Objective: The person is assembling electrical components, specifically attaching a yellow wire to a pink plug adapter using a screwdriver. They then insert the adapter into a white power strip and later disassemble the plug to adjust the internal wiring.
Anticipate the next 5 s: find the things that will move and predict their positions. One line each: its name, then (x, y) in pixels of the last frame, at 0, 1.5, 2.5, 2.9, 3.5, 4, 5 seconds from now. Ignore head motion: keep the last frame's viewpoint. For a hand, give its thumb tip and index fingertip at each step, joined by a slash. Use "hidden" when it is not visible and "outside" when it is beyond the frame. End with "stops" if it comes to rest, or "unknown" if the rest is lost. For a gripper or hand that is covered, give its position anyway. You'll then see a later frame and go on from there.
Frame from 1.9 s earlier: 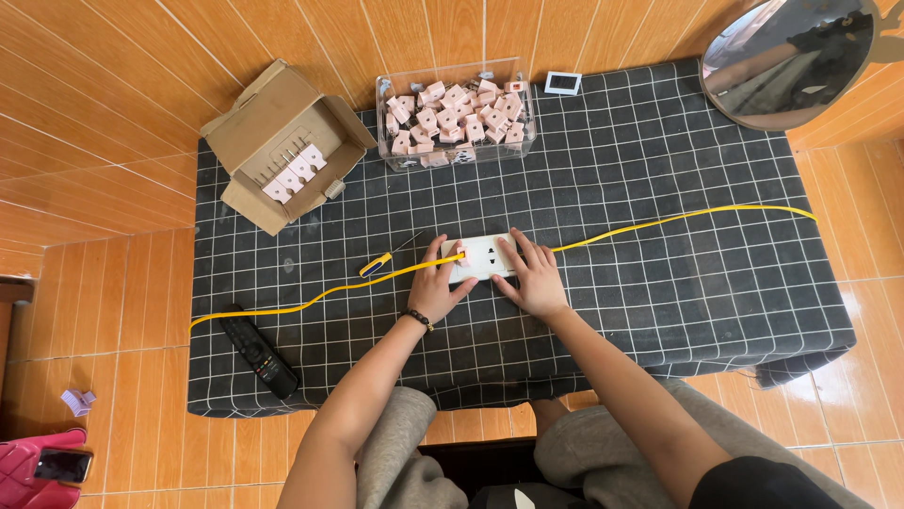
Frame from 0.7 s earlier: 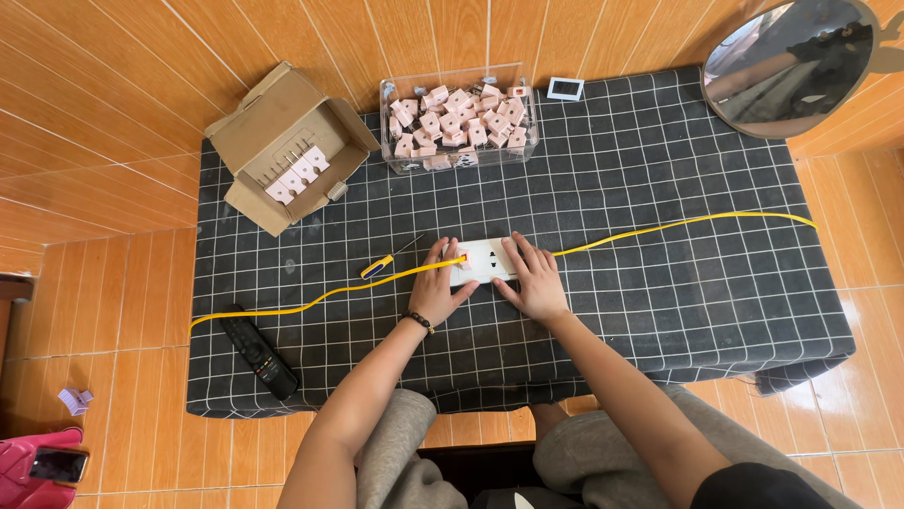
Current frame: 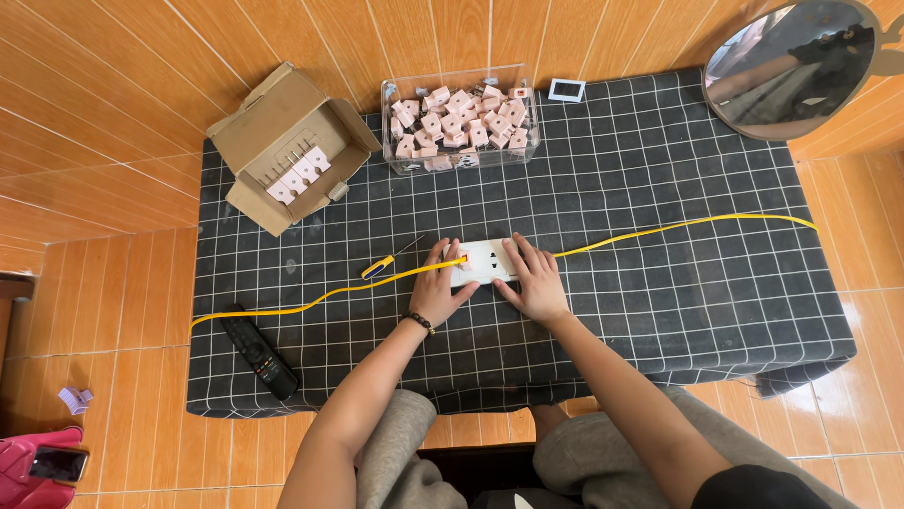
pink plug with yellow wire: (463, 259) (463, 259) (463, 259) (463, 259) (463, 259) (463, 258) (489, 259)
left hand: (477, 283)/(458, 241) (476, 283)/(460, 243) (477, 284)/(461, 245) (477, 284)/(462, 245) (478, 283)/(457, 239) (480, 281)/(465, 239) (502, 266)/(493, 249)

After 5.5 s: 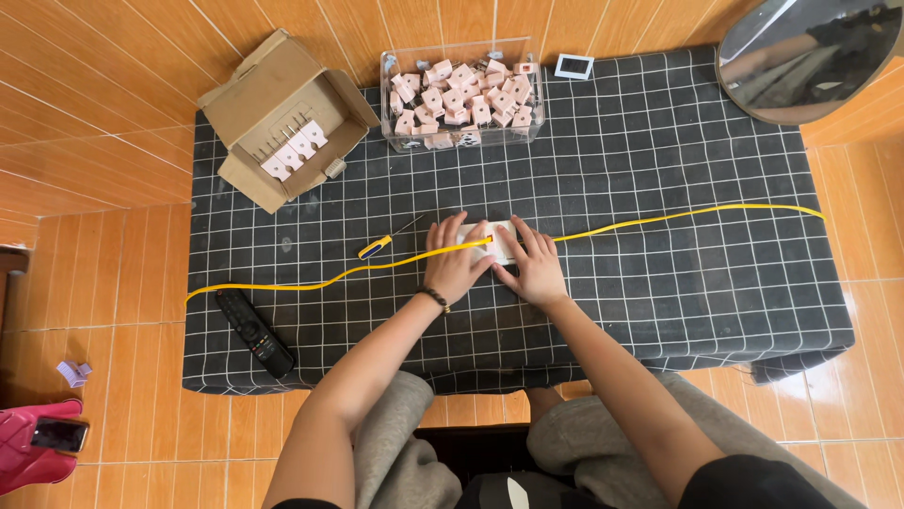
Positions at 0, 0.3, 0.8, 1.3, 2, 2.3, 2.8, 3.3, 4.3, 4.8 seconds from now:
left hand: (495, 257)/(484, 224) (479, 269)/(463, 221) (473, 266)/(456, 218) (471, 263)/(458, 218) stops

